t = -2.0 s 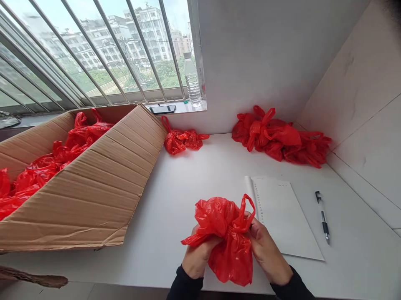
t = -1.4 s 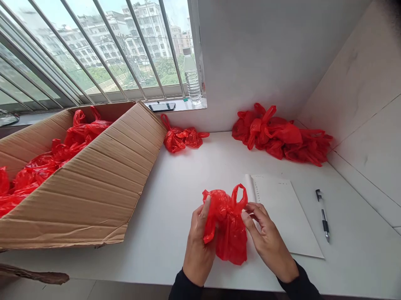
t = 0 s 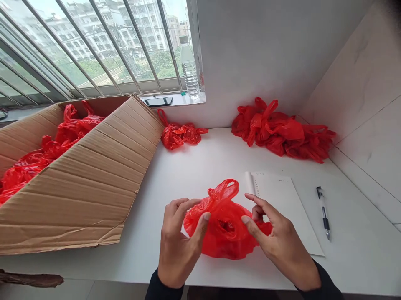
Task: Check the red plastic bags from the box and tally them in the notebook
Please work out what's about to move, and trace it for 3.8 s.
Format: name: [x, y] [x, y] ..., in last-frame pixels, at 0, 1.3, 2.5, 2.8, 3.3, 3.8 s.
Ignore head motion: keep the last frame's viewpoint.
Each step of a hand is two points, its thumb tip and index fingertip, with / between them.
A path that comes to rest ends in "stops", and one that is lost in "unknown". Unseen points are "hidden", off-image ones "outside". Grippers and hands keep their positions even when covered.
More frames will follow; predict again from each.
red plastic bag: [224, 227] [222, 233] [219, 236] [222, 237] [223, 238] [217, 238]
left hand: [210, 214]/[206, 204] [198, 227]/[187, 208] [196, 220]/[190, 204] [210, 231]/[201, 211] [204, 234]/[201, 217] [177, 224]/[192, 229]
right hand: [244, 216]/[243, 198] [236, 237]/[226, 226] [236, 228]/[232, 237] [252, 233]/[243, 238] [252, 241]/[236, 224] [267, 210]/[259, 208]

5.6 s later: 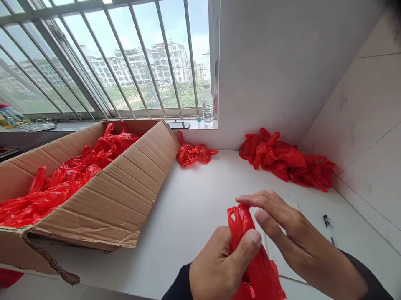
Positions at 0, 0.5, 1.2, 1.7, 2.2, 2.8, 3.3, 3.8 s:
red plastic bag: [256, 267] [261, 258] [258, 269] [254, 264] [247, 262] [229, 247] [221, 233] [219, 227]
left hand: [264, 236]/[266, 269] [262, 238]/[253, 220] [255, 249]/[255, 260] [264, 274]/[269, 276] [231, 232]/[245, 221] [193, 231]/[200, 222] [212, 225]/[207, 210] [214, 231]/[210, 211]
right hand: [258, 217]/[239, 204] [273, 229]/[265, 224] [254, 241]/[243, 225] [258, 233]/[242, 228] [242, 227]/[233, 230] [269, 231]/[266, 240] [225, 244]/[220, 219] [222, 249]/[219, 222]

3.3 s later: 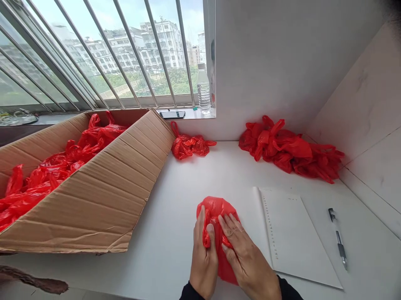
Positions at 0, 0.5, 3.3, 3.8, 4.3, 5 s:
red plastic bag: [219, 233] [217, 225] [217, 148] stops
red plastic bag: [248, 137] [248, 137] [245, 137] [253, 167] [233, 210] [236, 238]
left hand: [209, 226]/[204, 209] [211, 230]/[207, 209] [241, 166]/[240, 159] [210, 201]/[214, 190] [211, 217]/[214, 220] [196, 223]/[197, 221]

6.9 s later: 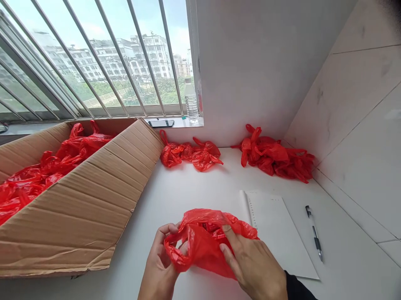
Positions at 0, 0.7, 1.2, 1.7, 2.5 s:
red plastic bag: [210, 242] [211, 245] [206, 247] [208, 246] [218, 244]
left hand: [190, 241]/[178, 231] [185, 241]/[175, 239] [176, 250]/[169, 222] [177, 253]/[172, 222] [186, 257]/[189, 232]
right hand: [226, 245]/[220, 224] [233, 246]/[220, 242] unknown

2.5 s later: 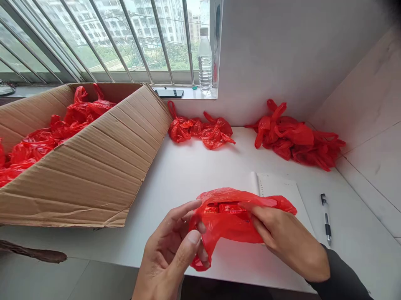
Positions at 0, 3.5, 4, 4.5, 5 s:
red plastic bag: [231, 220] [254, 248] [243, 251] [236, 245] [222, 231]
left hand: [197, 229]/[199, 206] [271, 251]/[262, 260] [233, 227]/[252, 218] [229, 237]/[238, 209] [185, 223]/[191, 206]

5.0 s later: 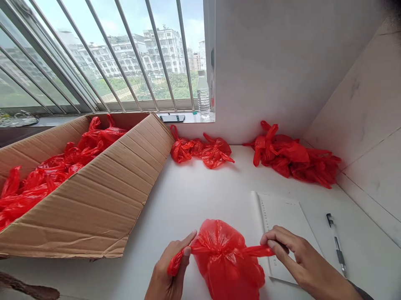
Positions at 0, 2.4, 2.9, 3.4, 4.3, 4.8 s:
red plastic bag: [227, 260] [182, 177] [179, 171] [177, 170] stops
red plastic bag: [264, 148] [264, 148] [264, 148] [267, 145] [232, 199] [239, 235]
left hand: [188, 251]/[194, 231] [191, 191]/[184, 180] [189, 181]/[183, 173] [183, 182]/[178, 175] [220, 212]/[221, 201] [234, 236]/[241, 238]

